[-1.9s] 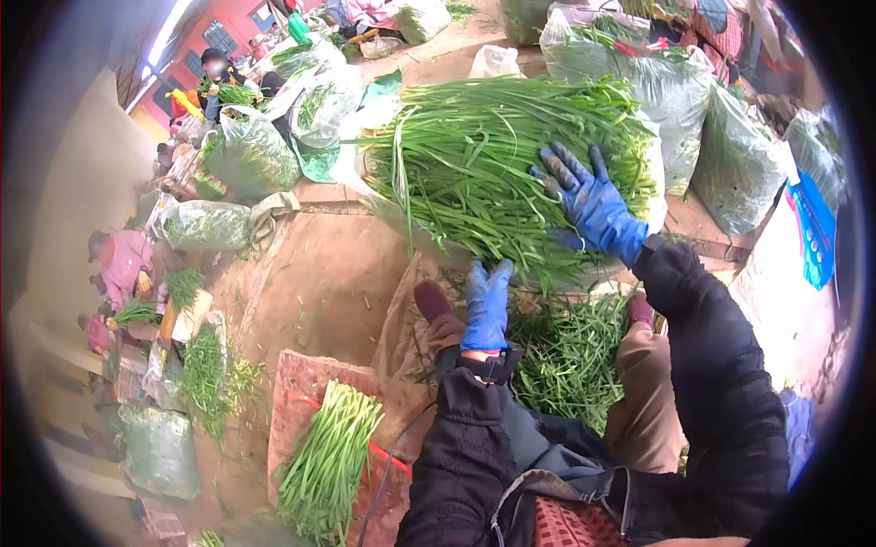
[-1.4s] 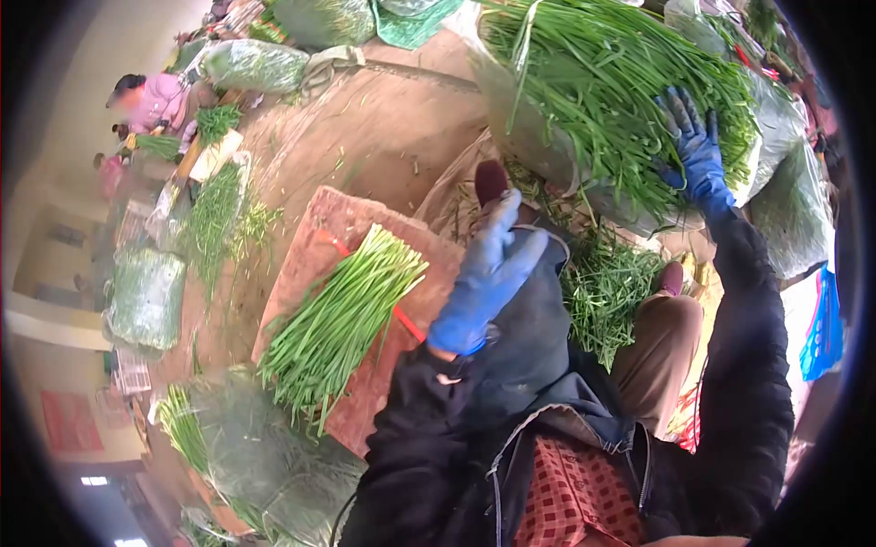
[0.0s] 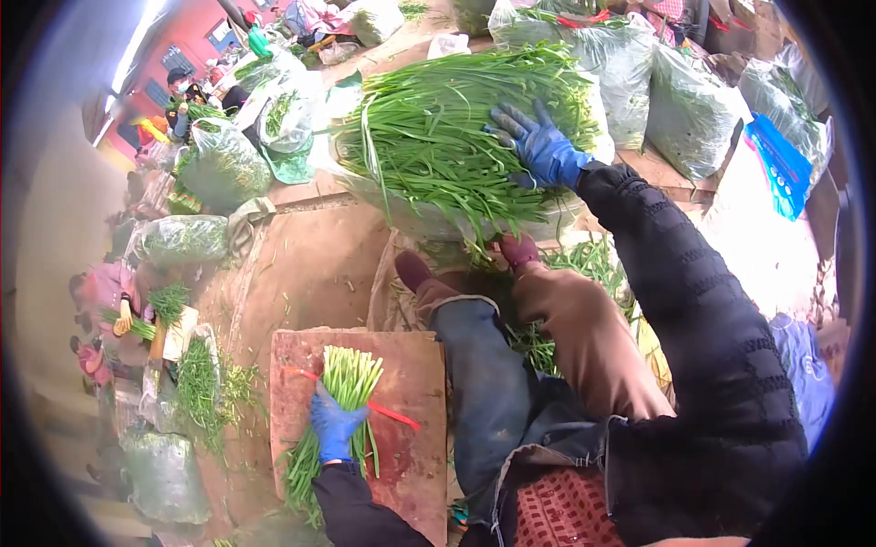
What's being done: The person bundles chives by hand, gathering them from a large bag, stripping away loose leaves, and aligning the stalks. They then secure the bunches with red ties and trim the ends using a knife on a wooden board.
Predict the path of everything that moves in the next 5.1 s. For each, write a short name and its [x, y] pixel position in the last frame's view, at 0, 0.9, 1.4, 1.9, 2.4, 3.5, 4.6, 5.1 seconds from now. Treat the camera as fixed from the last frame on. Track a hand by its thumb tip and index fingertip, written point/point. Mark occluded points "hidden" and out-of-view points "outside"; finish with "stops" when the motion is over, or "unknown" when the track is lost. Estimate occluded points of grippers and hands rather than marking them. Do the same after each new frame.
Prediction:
left hand: [367, 409]/[321, 379] [366, 410]/[320, 379] [371, 407]/[326, 374] [368, 406]/[326, 372] [360, 356]/[322, 318] [565, 183]/[561, 124] [558, 156]/[554, 118] [522, 124]/[512, 80]
right hand: [516, 167]/[488, 129] [504, 275]/[511, 271] [467, 263]/[459, 258] [593, 249]/[599, 270] [664, 244]/[656, 230] [610, 145]/[597, 129] [607, 123]/[596, 100] [581, 139]/[575, 125]

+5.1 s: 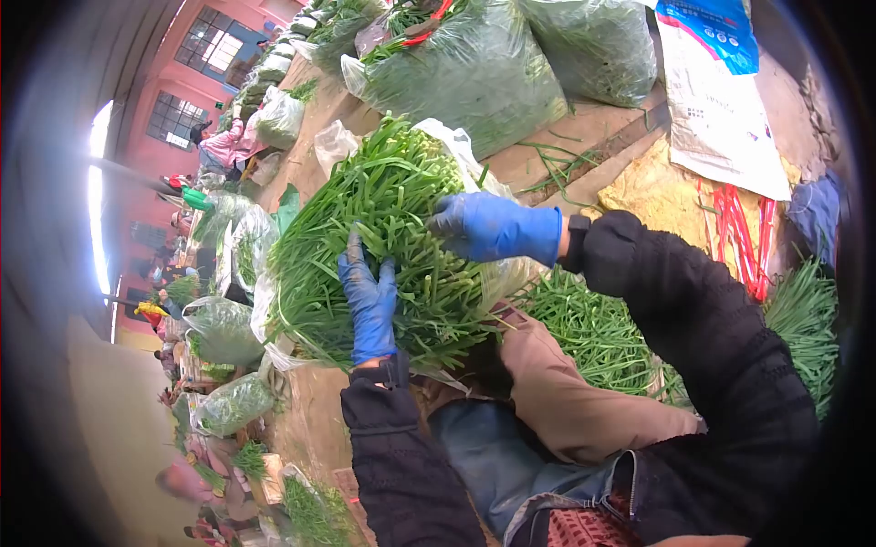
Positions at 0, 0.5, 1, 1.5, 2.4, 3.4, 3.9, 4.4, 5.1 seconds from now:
left hand: [392, 260]/[353, 223] [391, 229]/[374, 227] [370, 235]/[363, 230] [372, 243]/[363, 233] [356, 303]/[343, 288] [344, 382]/[332, 374] [317, 344]/[306, 343] [307, 339]/[309, 339] [295, 343]/[302, 344]
right hand: [453, 247]/[438, 233] [465, 255]/[448, 239] [442, 239]/[432, 199] [429, 242]/[429, 194] [408, 235]/[406, 233] [325, 294]/[295, 266] [317, 316]/[276, 280] [314, 290]/[310, 278] [339, 274]/[324, 267]

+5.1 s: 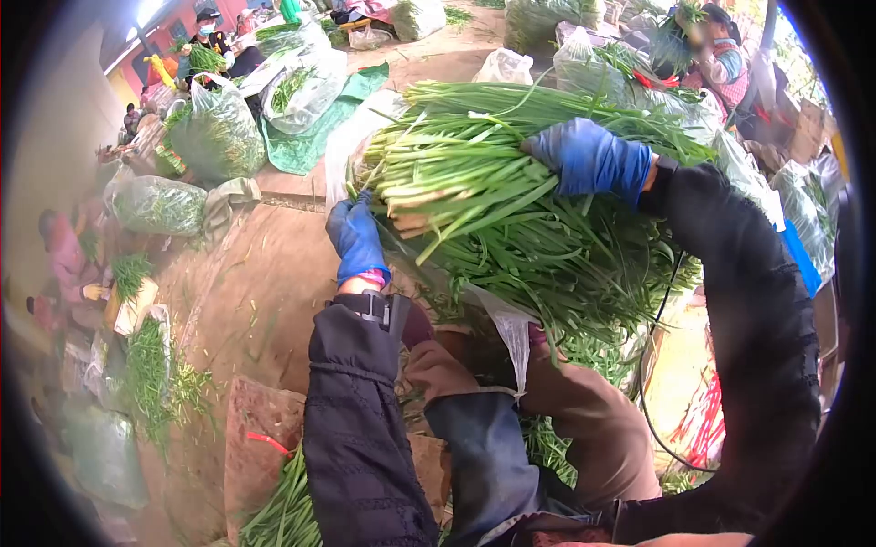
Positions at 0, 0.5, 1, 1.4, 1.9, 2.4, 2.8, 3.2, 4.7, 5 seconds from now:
handful of green chives: hidden hidden hidden hidden hidden [496, 110] [524, 124] [512, 111] [673, 545] outside
left hand: [366, 190]/[370, 200] [419, 220]/[384, 209] [459, 266]/[458, 254] [531, 202]/[509, 149] [532, 215]/[513, 166] [532, 226]/[512, 174] [531, 227]/[510, 176] unknown
right hand: [551, 174]/[538, 151] [539, 181]/[534, 154] [538, 191]/[531, 159] [538, 164]/[520, 117] [483, 120]/[499, 78] [510, 128]/[505, 116] [514, 146]/[505, 129] [516, 130]/[511, 109] unknown

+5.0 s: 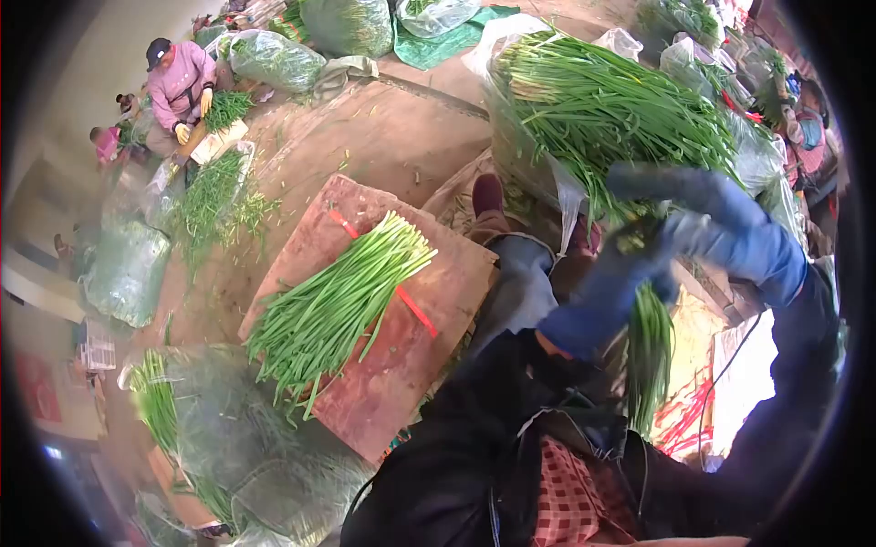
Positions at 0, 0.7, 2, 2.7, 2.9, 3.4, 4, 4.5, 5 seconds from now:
handful of green chives: [649, 308] [720, 232] [685, 300] [675, 279] [671, 275] [653, 269] [649, 268] [613, 252] [631, 263]
left hand: [660, 234]/[668, 248] [691, 313]/[684, 260] [704, 235]/[702, 232] [672, 212]/[679, 219] [657, 192]/[662, 216] [627, 179]/[632, 216] [614, 166]/[619, 213] [567, 151]/[568, 198] [594, 150]/[599, 208]
right hand: [682, 238]/[630, 197] [734, 219]/[714, 197] [673, 332]/[669, 314] [729, 317]/[712, 310] [739, 323]/[720, 322] [723, 328]/[703, 321] [719, 329]/[711, 306] [709, 344]/[693, 333] [715, 322]/[702, 323]

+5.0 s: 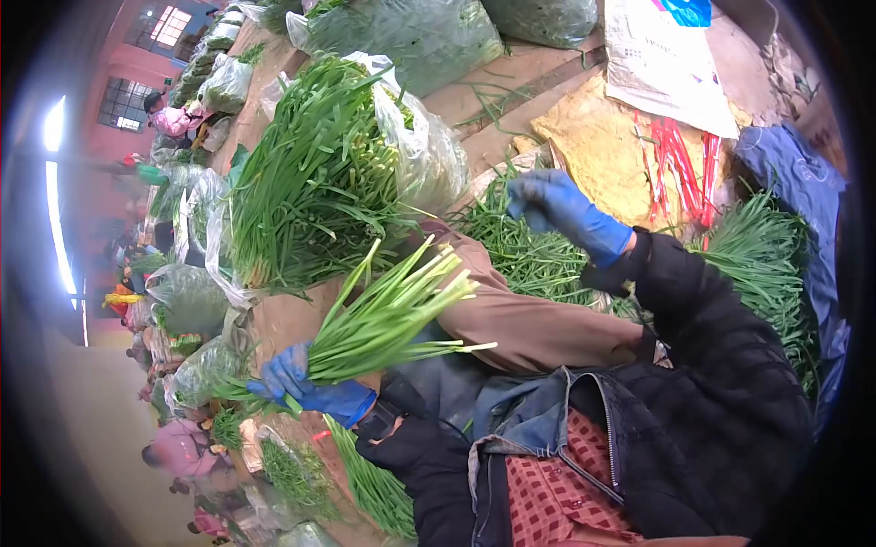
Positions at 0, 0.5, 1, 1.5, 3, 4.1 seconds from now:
handful of green chives: [370, 331] [373, 332] [366, 297] [327, 263] [343, 265] [390, 286]
left hand: [246, 383]/[283, 396] [236, 382]/[276, 395] [249, 326]/[264, 345] [245, 309]/[253, 326] [234, 319]/[266, 325] [313, 289]/[324, 266]
right hand: [509, 208]/[507, 220] [471, 297]/[449, 278] [473, 248]/[444, 203] [534, 258]/[516, 224] [467, 260]/[464, 261] [503, 194]/[471, 173]

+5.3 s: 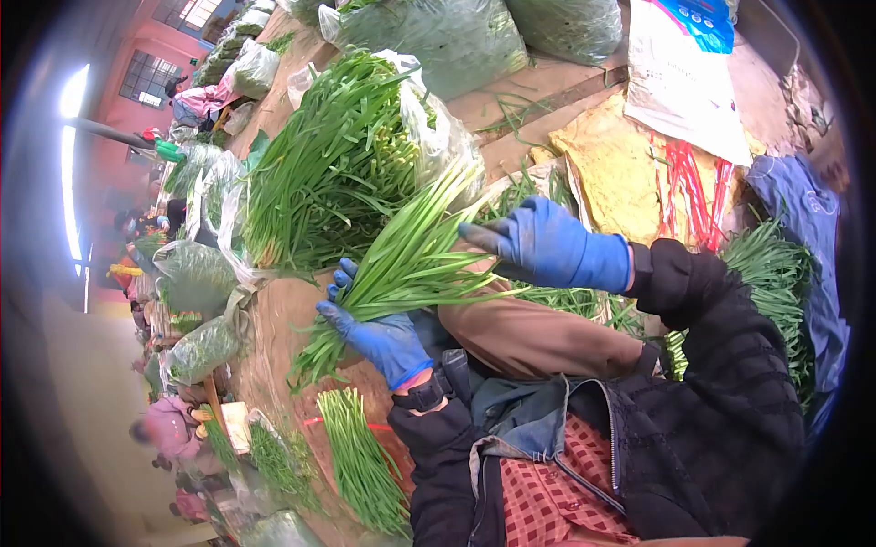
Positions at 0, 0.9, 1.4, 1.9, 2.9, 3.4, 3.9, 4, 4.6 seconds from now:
handful of green chives: [397, 276] [411, 287] [410, 292] [424, 298] [422, 308] [489, 222] [425, 400] [424, 408] [448, 407]
left hand: [319, 305]/[335, 286] [322, 315]/[348, 312] [320, 315]/[341, 319] [319, 316]/[349, 326] [459, 321]/[466, 294] [460, 308]/[427, 256] [365, 399]/[345, 333] [374, 389]/[354, 338] [390, 374]/[388, 344]
right hand: [505, 264]/[474, 231] [504, 229]/[487, 209] [512, 303]/[497, 277] [479, 264]/[472, 245] [482, 175]/[437, 227] [492, 242]/[467, 256] [438, 409]/[440, 414] [430, 390]/[428, 380] [351, 174]/[355, 180]

